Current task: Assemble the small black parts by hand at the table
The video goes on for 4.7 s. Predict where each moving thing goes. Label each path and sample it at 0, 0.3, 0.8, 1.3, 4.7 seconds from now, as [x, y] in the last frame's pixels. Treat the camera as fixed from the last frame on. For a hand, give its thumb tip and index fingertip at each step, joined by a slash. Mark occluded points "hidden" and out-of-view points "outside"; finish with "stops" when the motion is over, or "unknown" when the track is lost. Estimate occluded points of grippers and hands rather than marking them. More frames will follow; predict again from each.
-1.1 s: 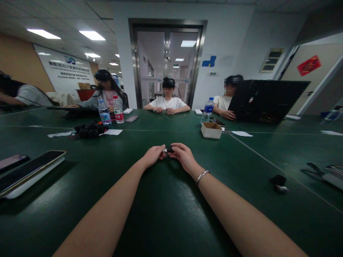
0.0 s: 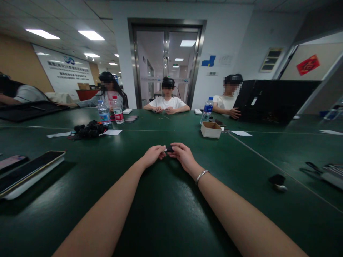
left hand: [167, 146]/[165, 153] [167, 147]/[165, 154] [166, 144]/[166, 153] [166, 144]/[165, 149] [72, 165]/[74, 163]
right hand: [172, 148]/[172, 145] [173, 148]/[172, 145] [173, 148]/[172, 145] [173, 146]/[173, 144] [251, 167]/[249, 167]

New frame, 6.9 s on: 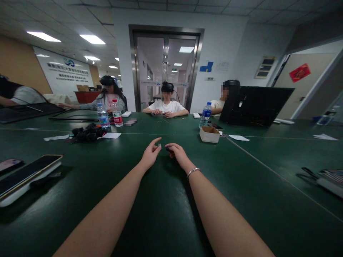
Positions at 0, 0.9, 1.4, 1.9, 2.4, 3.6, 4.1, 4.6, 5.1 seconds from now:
left hand: [161, 148]/[162, 141] [164, 151]/[162, 148] [163, 147]/[162, 150] [163, 146]/[161, 150] [162, 145]/[162, 148] [162, 144]/[161, 151] [162, 145]/[162, 151] [161, 145]/[161, 152] [164, 148]/[162, 144]

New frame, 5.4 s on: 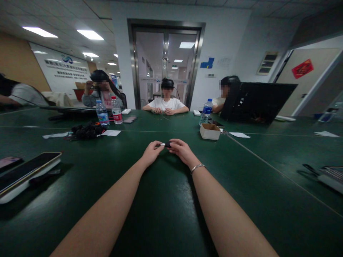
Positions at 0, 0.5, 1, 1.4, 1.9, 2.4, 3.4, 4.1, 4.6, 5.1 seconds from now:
small black plastic part: [168, 145] [167, 146] [168, 146] [167, 146] [168, 146] [167, 146] [167, 146] [168, 146] [164, 151] hidden
left hand: [164, 146]/[163, 146] [162, 143]/[163, 150] [164, 146]/[161, 146] [162, 142]/[163, 150] [164, 150]/[161, 144] [164, 145]/[163, 150] [164, 144]/[164, 151] [164, 145]/[164, 151] [162, 147]/[162, 154] [95, 159]/[88, 159]
right hand: [170, 145]/[170, 141] [170, 145]/[170, 142] [170, 145]/[170, 142] [170, 145]/[170, 142] [170, 145]/[170, 142] [170, 146]/[170, 142] [170, 146]/[169, 142] [170, 145]/[170, 142] [161, 155]/[161, 153] [198, 157]/[197, 156]

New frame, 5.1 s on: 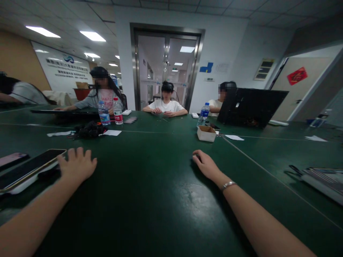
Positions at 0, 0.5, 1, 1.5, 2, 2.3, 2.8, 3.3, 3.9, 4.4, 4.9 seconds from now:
small black plastic part: [49, 173] hidden hidden hidden hidden hidden hidden hidden hidden [170, 156] [166, 151]
small silver metal fitting: hidden [249, 168] [255, 167] [254, 166] [256, 168] [256, 169] hidden hidden hidden hidden hidden
right hand: [194, 157]/[193, 156] [248, 164]/[245, 171] [254, 163]/[251, 172] [248, 166]/[252, 169] [256, 161]/[252, 168] [257, 163]/[253, 170] [267, 164]/[261, 167] [257, 171]/[254, 175] [246, 165]/[245, 164] [168, 161]/[167, 156] [161, 154]/[162, 152]

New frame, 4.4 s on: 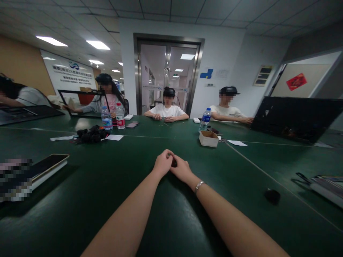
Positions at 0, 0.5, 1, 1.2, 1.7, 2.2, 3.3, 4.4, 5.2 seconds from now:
small black plastic part: [174, 162] [169, 157] [169, 156] [167, 157] [170, 155] stops
left hand: [169, 156]/[172, 156] [164, 150]/[167, 147] [165, 150]/[164, 145] [162, 150]/[160, 146] [167, 150]/[167, 148] [168, 151]/[166, 146] [167, 150]/[166, 151] [167, 151]/[166, 151] [167, 149]/[166, 148]
right hand: [171, 167]/[170, 162] [164, 160]/[165, 158] [165, 158]/[166, 158] [164, 159]/[167, 160] [168, 157]/[169, 156] [167, 156]/[168, 154] [174, 154]/[173, 149] [174, 155]/[174, 151] [173, 152]/[172, 152]

